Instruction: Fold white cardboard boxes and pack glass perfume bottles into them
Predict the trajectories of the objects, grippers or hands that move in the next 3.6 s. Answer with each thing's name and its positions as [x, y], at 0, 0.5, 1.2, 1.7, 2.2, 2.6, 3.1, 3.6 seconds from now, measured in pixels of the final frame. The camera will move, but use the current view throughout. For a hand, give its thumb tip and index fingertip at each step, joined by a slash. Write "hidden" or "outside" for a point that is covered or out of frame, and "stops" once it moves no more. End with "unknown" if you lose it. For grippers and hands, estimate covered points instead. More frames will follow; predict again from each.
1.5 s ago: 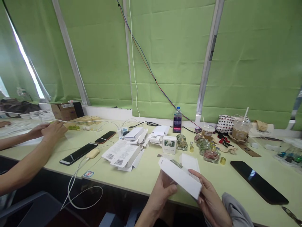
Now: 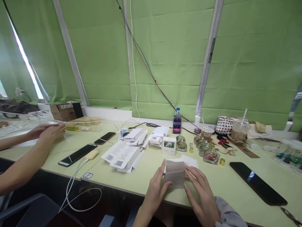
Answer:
white cardboard box with flower picture: [175, 173] [175, 171] [176, 174] [175, 173] [175, 173] [174, 170] [169, 169] [169, 168]
left hand: [170, 179]/[165, 160] [170, 180]/[165, 160] [169, 179]/[167, 161] [168, 182]/[166, 159] [169, 180]/[166, 159] [169, 180]/[163, 157] [165, 177]/[153, 155] [166, 177]/[152, 153]
right hand: [188, 185]/[184, 169] [183, 174]/[182, 157] [183, 175]/[180, 164] [181, 175]/[180, 164] [182, 174]/[182, 162] [181, 176]/[183, 159] [188, 173]/[190, 157] [184, 180]/[183, 170]

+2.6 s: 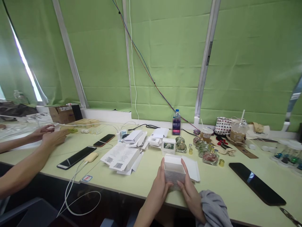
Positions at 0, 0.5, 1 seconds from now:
left hand: [169, 181]/[162, 159] [165, 179]/[152, 156] [165, 179]/[152, 155]
right hand: [180, 177]/[182, 161] [188, 174]/[189, 159] [184, 182]/[182, 172]

